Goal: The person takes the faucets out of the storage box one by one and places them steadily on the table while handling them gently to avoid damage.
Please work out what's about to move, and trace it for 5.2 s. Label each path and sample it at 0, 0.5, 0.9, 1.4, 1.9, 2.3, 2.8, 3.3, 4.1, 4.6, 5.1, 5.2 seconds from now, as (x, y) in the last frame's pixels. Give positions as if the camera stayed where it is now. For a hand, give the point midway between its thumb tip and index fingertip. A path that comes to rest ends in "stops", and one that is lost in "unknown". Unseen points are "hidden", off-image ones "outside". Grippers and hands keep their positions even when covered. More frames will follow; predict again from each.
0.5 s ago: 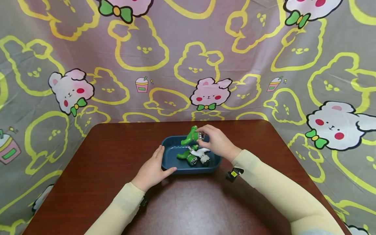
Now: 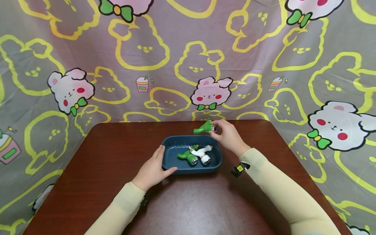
green plastic faucet: (206, 127) (218, 126) (220, 131) (219, 134) (218, 134) stops
right hand: (210, 129) (221, 127) (221, 132) (220, 135) (220, 136) (219, 137) (219, 139) (219, 141) (219, 141) (220, 135) (219, 131) (217, 131)

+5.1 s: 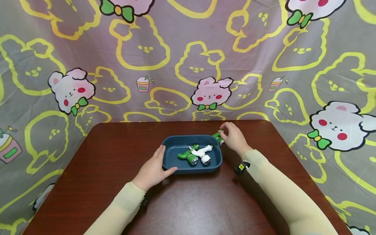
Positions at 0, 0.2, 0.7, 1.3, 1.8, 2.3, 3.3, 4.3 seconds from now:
right hand: (219, 131) (218, 131) (209, 136) (201, 148) (200, 155) (201, 159) stops

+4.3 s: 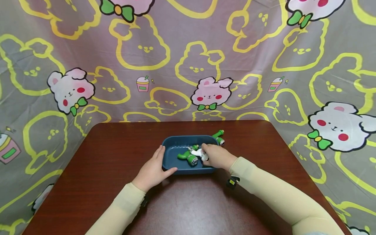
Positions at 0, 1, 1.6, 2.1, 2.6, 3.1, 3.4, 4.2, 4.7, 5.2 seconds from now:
white plastic faucet: (200, 153) (199, 151) (199, 149) (200, 148) (200, 144) (204, 138) (210, 133) (223, 130) (233, 131) (237, 133)
right hand: (202, 159) (202, 155) (203, 152) (203, 150) (204, 146) (209, 140) (215, 136) (227, 132) (236, 132) (240, 134)

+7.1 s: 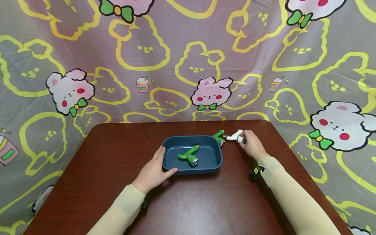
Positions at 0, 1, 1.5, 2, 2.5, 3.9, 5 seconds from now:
right hand: (241, 141) (241, 143) (241, 140) (238, 134) (227, 134) (196, 148) (188, 162)

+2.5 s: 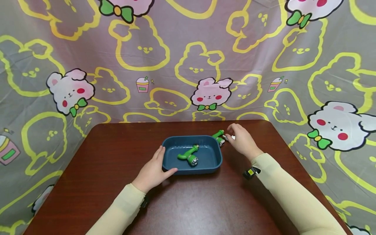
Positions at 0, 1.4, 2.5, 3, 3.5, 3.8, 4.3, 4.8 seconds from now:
right hand: (227, 133) (196, 148) (188, 162) (188, 163) (189, 163) (189, 162) (190, 161) (191, 158)

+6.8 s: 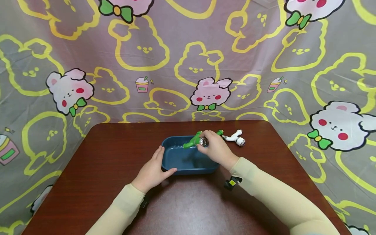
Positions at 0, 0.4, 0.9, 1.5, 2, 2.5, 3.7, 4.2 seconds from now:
green plastic faucet: (196, 140) (202, 137) (213, 133) (225, 133) (230, 135) (233, 139) (231, 148) (230, 148)
right hand: (198, 143) (204, 140) (216, 136) (229, 135) (233, 138) (236, 142) (233, 151) (231, 152)

